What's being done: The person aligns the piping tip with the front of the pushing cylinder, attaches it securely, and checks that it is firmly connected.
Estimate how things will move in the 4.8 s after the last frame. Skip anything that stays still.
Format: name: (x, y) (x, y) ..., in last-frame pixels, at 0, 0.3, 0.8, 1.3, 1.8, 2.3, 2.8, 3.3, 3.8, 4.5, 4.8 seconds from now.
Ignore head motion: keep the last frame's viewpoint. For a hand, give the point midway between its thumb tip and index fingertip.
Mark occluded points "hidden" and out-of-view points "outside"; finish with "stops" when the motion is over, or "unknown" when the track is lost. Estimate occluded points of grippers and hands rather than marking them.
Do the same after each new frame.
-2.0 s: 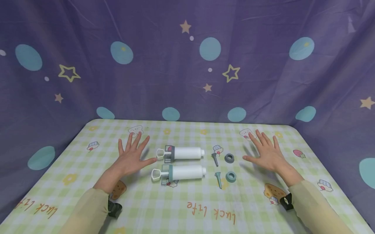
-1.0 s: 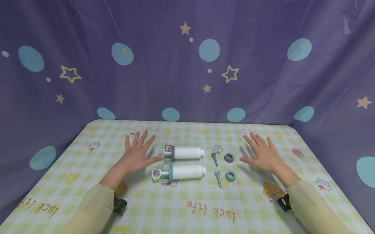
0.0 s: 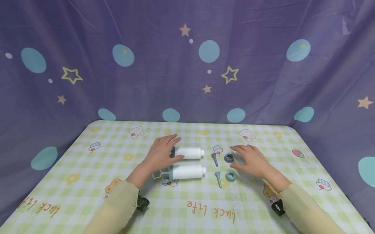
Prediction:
teal piping tip: (219, 179) (219, 179) (219, 179) (219, 179) (219, 179) (219, 180) (219, 177) (213, 167) (206, 159) (207, 152) (207, 150)
teal coupler ring: (230, 176) (230, 176) (230, 176) (230, 176) (231, 175) (231, 175) (227, 174) (222, 170) (220, 166) (214, 159) (212, 155)
left hand: (178, 147) (187, 151) (201, 157) (211, 168) (214, 172) (215, 174) (214, 170) (207, 162) (199, 156) (198, 149) (198, 148)
right hand: (226, 156) (224, 160) (223, 167) (221, 174) (222, 177) (223, 178) (220, 176) (216, 170) (213, 165) (208, 159) (206, 154)

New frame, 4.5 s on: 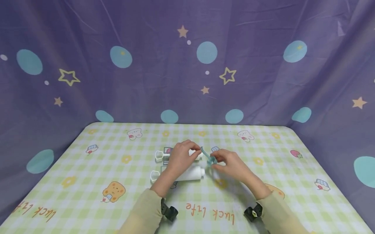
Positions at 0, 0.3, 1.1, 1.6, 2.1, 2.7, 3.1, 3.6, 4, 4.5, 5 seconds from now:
white piping cylinder with teal collar: (183, 174) (183, 174) (183, 174) (183, 174) (183, 174) (183, 174) (183, 174) (184, 171) (184, 171) (185, 162) (183, 158)
teal piping tip: (206, 153) (206, 151) (209, 154) (209, 154) (209, 155) (212, 157) (213, 164) (210, 168) (212, 166) (212, 162) (211, 158)
teal coupler ring: (212, 160) (210, 156) (209, 154) (210, 154) (209, 155) (211, 157) (212, 164) (209, 168) (211, 166) (210, 162) (208, 158)
left hand: (196, 151) (197, 149) (201, 154) (202, 157) (202, 157) (197, 162) (193, 170) (188, 173) (188, 171) (189, 163) (190, 159)
right hand: (206, 160) (205, 155) (204, 154) (203, 155) (203, 155) (207, 158) (207, 163) (205, 168) (206, 165) (205, 162) (202, 159)

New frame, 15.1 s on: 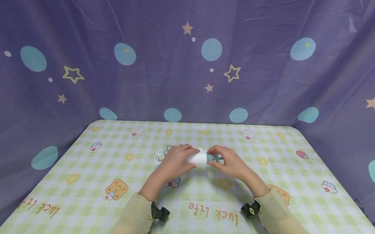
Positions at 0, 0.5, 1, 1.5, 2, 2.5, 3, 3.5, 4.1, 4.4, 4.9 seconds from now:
white piping cylinder with teal collar: (187, 159) (190, 163) (191, 169) (192, 171) stops
teal piping tip: (217, 159) (219, 162) (220, 168) (220, 170) stops
teal coupler ring: (209, 158) (211, 163) (213, 169) (213, 171) stops
left hand: (194, 159) (196, 163) (198, 169) (198, 172) (201, 168) (211, 158) (213, 154) (213, 156) (212, 157) (212, 156) (212, 152)
right hand: (203, 159) (205, 162) (206, 169) (207, 172) (214, 164) (224, 158) (224, 157) (223, 159) (223, 159) (222, 160) (219, 158)

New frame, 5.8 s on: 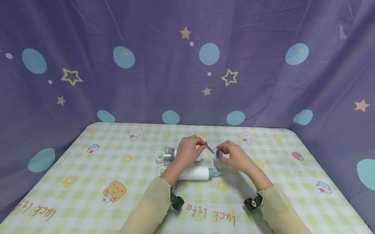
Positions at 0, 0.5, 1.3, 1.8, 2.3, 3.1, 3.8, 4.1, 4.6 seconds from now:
grey coupler ring: (219, 153) (215, 146) (211, 145) (210, 146) (210, 146) (209, 148) (210, 151) stops
left hand: (202, 147) (199, 141) (199, 143) (203, 147) (204, 148) (202, 147) (191, 154) (189, 154) (190, 150)
right hand: (214, 153) (210, 146) (207, 145) (205, 147) (203, 147) (203, 147) (206, 151) stops

